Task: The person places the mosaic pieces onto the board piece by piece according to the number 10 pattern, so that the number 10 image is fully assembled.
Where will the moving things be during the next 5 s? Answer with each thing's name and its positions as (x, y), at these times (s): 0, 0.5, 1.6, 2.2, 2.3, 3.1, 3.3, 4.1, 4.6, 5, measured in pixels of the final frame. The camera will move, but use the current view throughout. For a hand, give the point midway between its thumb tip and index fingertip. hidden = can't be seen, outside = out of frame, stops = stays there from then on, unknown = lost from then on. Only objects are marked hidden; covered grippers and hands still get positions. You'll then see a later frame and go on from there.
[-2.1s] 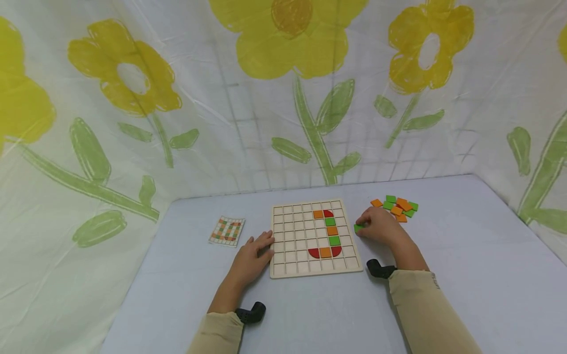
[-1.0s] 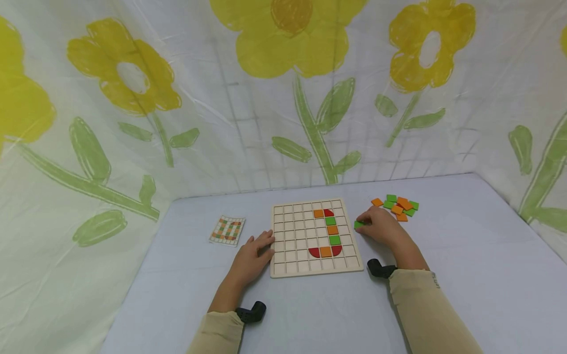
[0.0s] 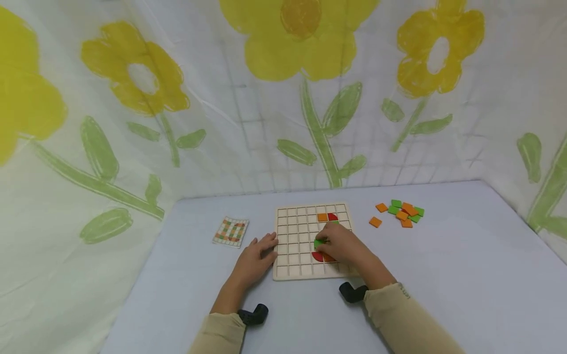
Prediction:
orange square tile: (376, 222) (376, 222) (375, 220) (363, 221) (351, 221) (312, 235) stops
green square tile: (392, 209) (392, 209) (392, 209) (392, 209) (392, 209) (392, 209) (392, 209) (392, 209) (392, 210) (373, 219)
right hand: (312, 246) (310, 247) (368, 219) (357, 220) (346, 221) (307, 237) (307, 237) (341, 215) (384, 211) (364, 219)

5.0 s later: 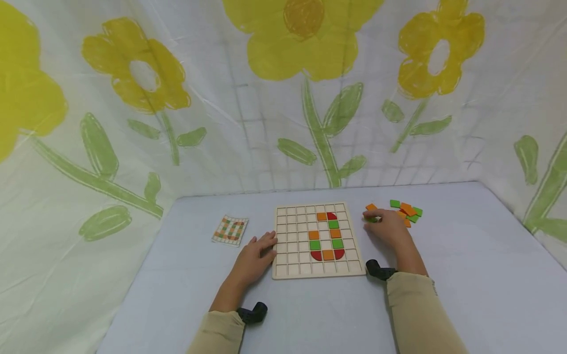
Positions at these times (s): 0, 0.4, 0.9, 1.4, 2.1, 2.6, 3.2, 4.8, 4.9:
green square tile: (372, 219) (371, 219) (365, 221) (335, 221) (311, 226) stops
orange square tile: (406, 206) (406, 206) (406, 206) (406, 206) (406, 206) (406, 206) (399, 211) (383, 213) (383, 213)
right hand: (363, 219) (368, 220) (362, 220) (331, 220) (308, 225) (339, 211) (389, 212) unknown

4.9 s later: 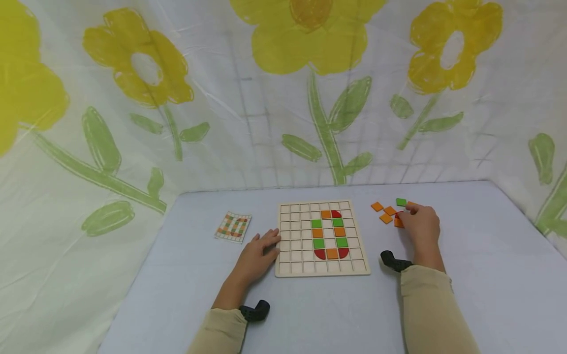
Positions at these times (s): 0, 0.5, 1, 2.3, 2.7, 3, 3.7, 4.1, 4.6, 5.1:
red quarter-circle tile: (399, 215) (401, 211) (378, 207) (314, 216) stops
orange square tile: (377, 206) (377, 206) (377, 206) (377, 206) (377, 206) (377, 206) (374, 208) (370, 208) (352, 200) (285, 212)
right hand: (401, 211) (394, 212) (374, 207) (310, 214) (310, 217) (320, 213) (374, 211) (366, 210) (345, 203) (281, 216)

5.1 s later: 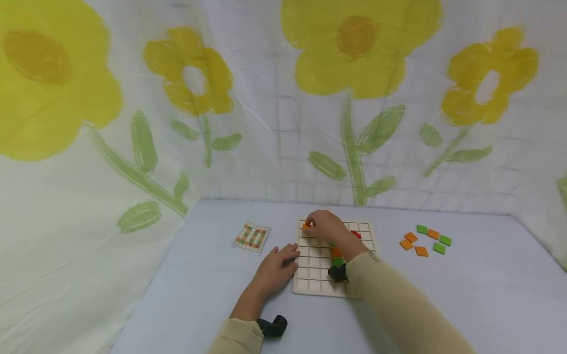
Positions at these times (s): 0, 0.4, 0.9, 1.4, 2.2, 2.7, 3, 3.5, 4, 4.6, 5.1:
green square tile: hidden hidden hidden (422, 229) (414, 227) (332, 224) (313, 232) stops
right hand: (301, 229) (303, 232) (352, 223) (418, 230) (409, 229) (329, 226) (310, 232) (311, 231) (351, 222) (403, 234) (395, 244)

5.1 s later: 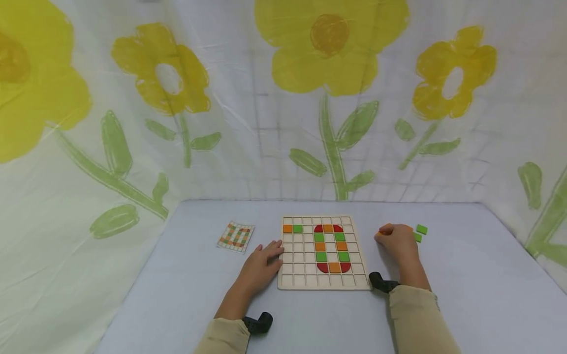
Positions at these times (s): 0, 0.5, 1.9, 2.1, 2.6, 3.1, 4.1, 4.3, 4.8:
orange square tile: (380, 234) (377, 234) (298, 238) stops
green square tile: (422, 229) (422, 229) (422, 229) (422, 229) (422, 229) (408, 229) (385, 230) stops
orange square tile: (407, 230) (407, 230) (407, 230) (407, 230) (407, 230) (406, 228) (374, 230) stops
orange square tile: (389, 228) (389, 228) (389, 228) (389, 228) (389, 228) (390, 227) (360, 227) stops
right hand: (376, 235) (375, 237) (296, 237) (297, 239) (327, 228) (395, 227) (371, 228) (369, 225) (378, 235)

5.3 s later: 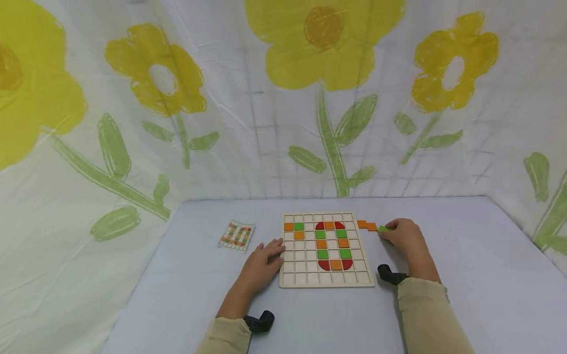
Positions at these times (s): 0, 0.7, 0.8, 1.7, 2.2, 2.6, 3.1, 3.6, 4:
green square tile: (383, 229) (308, 236) (302, 240) (299, 245) stops
right hand: (381, 233) (304, 238) (297, 243) (318, 230) (364, 222) (366, 226) (369, 229) (370, 230) (362, 223)

